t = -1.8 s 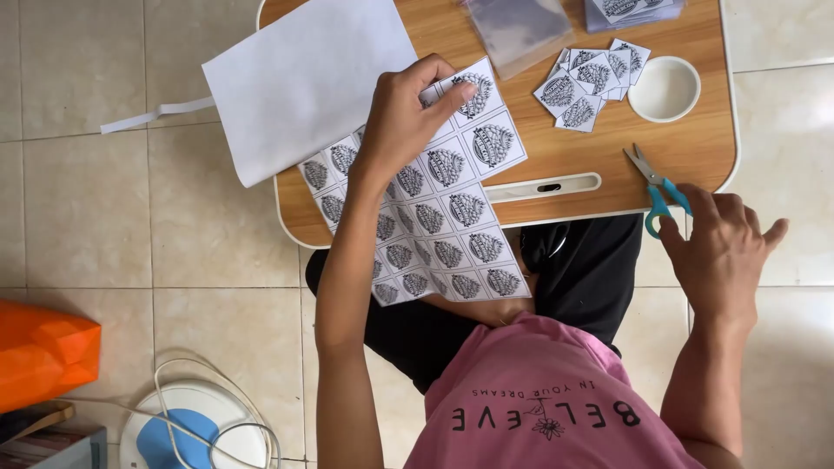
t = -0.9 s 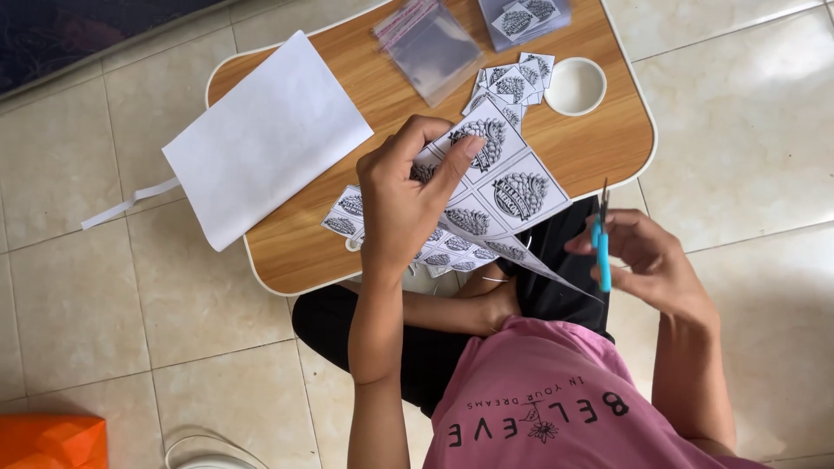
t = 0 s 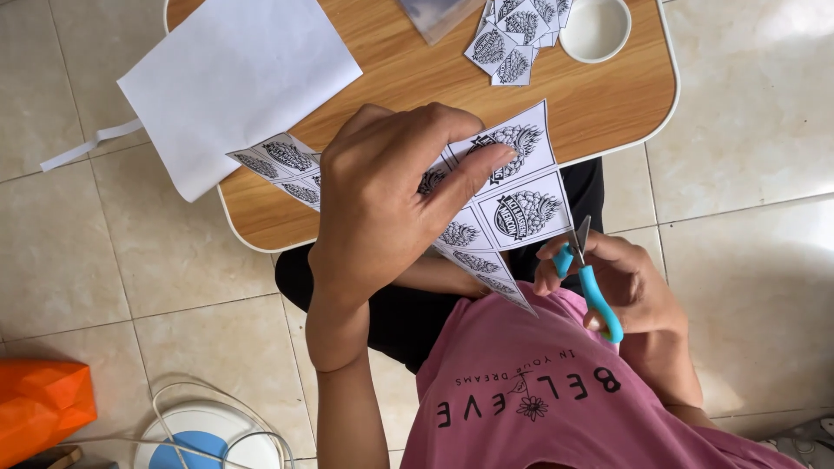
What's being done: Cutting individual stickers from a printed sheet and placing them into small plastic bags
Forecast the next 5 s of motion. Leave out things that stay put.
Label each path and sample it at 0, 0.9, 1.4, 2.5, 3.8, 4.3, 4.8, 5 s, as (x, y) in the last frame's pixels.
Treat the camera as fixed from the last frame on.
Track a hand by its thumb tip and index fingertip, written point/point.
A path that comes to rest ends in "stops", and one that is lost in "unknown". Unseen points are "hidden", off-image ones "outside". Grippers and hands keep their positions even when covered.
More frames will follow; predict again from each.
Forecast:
turquoise-handled scissors: (581, 267) (577, 265) (574, 270) (567, 262) stops
right hand: (584, 332)/(548, 253) (576, 326)/(546, 257) (571, 333)/(547, 261) (562, 315)/(540, 254) (568, 314)/(546, 254) (566, 311)/(549, 255) (563, 311)/(548, 256) (558, 312)/(537, 261)

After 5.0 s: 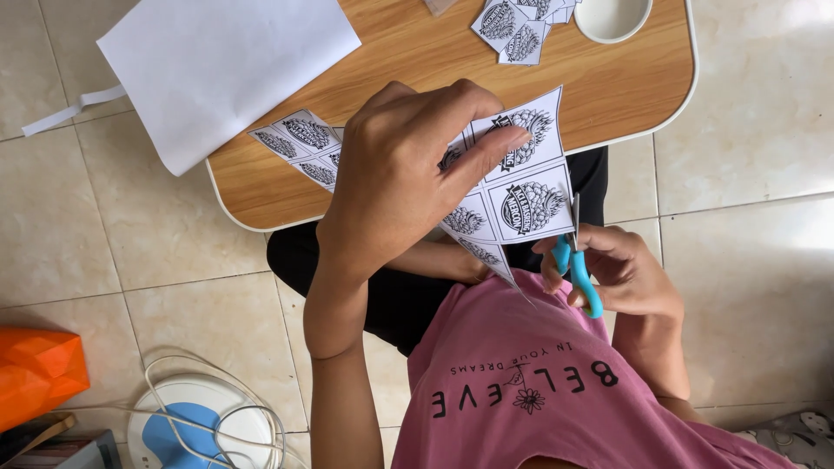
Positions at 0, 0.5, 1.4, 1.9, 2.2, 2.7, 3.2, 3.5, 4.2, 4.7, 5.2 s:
turquoise-handled scissors: (575, 250) (575, 251) (581, 260) (572, 253) (570, 242) (570, 242) (570, 238) (569, 240) (571, 237) (567, 237) (564, 233)
left hand: (517, 127)/(490, 125) (519, 136)/(490, 136) (502, 121)/(475, 123) (497, 123)/(469, 121) (502, 126)/(476, 125) (507, 130)/(481, 126) stops
right hand: (565, 301)/(547, 248) (582, 323)/(539, 255) (587, 325)/(552, 262) (574, 311)/(547, 255) (567, 295)/(547, 245) (569, 298)/(543, 246) (567, 296)/(544, 240) (566, 296)/(542, 241) (570, 297)/(544, 238) (566, 294)/(542, 238) (561, 286)/(548, 236)

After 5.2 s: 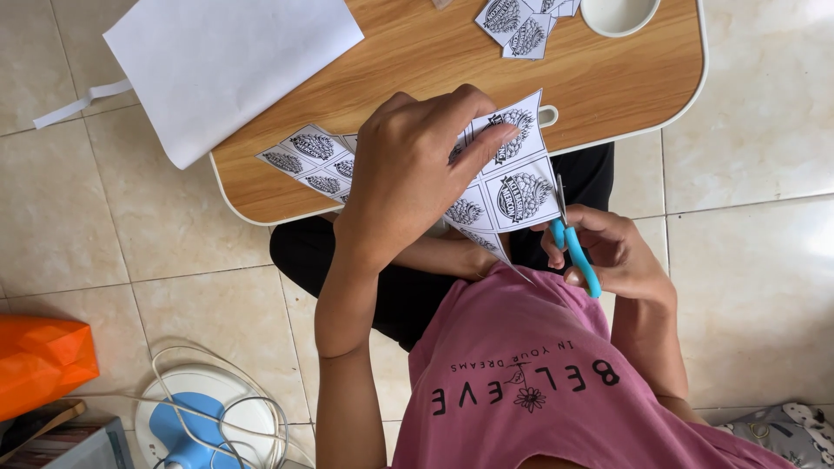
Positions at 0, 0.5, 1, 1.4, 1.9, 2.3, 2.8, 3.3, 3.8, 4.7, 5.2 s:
printed sticker sheet: (474, 197) (477, 197) (476, 195) (475, 193) (480, 200) (476, 199) (474, 197) (467, 194) (462, 197) (474, 211) (479, 215)
turquoise-handled scissors: (567, 229) (568, 230) (566, 225) (563, 222) (565, 225) (561, 223) (558, 220) (563, 213) (582, 211) (558, 222) (558, 220)
left hand: (509, 127)/(483, 124) (512, 126)/(484, 127) (509, 125)/(484, 121) (508, 125)/(483, 121) (513, 137)/(487, 138) (509, 135)/(482, 133) (506, 134)/(482, 130) (499, 128)/(473, 126) (491, 143)/(468, 138) (502, 161)/(482, 153) (511, 166)/(489, 159)
right hand: (564, 283)/(550, 233) (565, 283)/(553, 232) (559, 275)/(544, 230) (558, 269)/(543, 226) (562, 281)/(545, 233) (557, 274)/(542, 230) (555, 270)/(540, 233) (551, 259)/(539, 227) (558, 269)/(544, 207) (551, 273)/(543, 246) (552, 272)/(544, 243)

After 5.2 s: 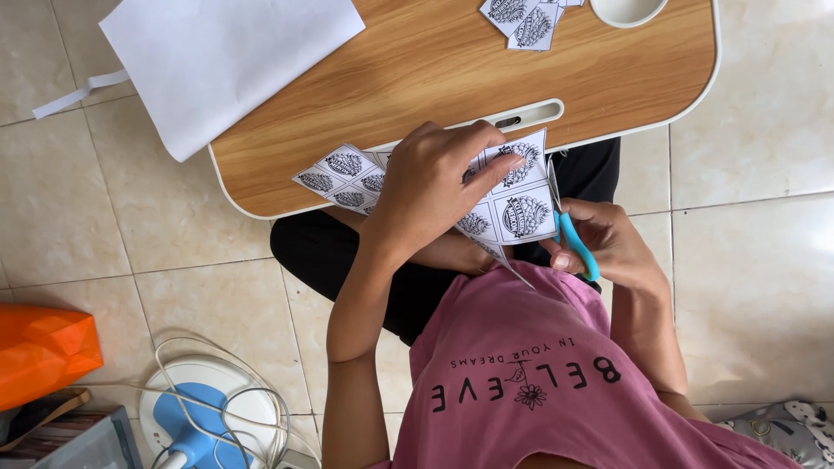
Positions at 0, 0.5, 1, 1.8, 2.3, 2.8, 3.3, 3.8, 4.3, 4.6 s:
right hand: (555, 268)/(547, 239) (551, 257)/(543, 230) (552, 259)/(542, 234) (549, 258)/(543, 237) stops

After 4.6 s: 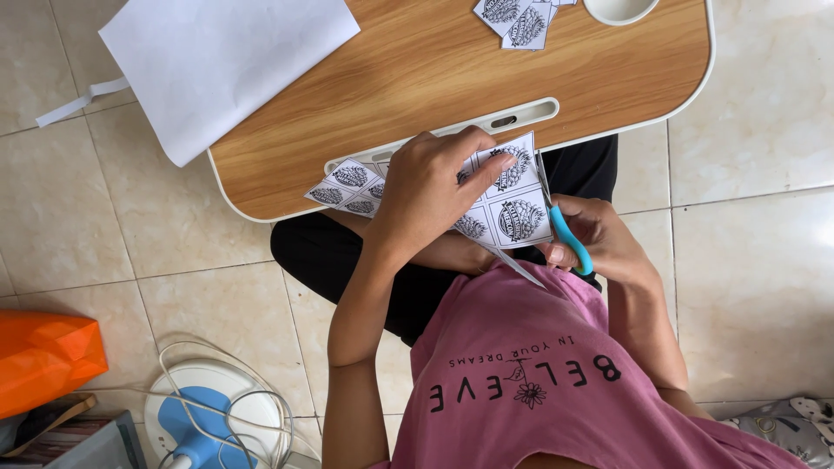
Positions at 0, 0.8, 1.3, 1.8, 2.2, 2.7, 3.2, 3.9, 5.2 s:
left hand: (506, 164)/(490, 154) (505, 164)/(490, 154) (509, 166)/(492, 157) (509, 165)/(492, 156) (508, 164)/(491, 158) (507, 162)/(492, 162) (507, 159)/(492, 162) (509, 161)/(493, 162) (514, 163)/(504, 176)

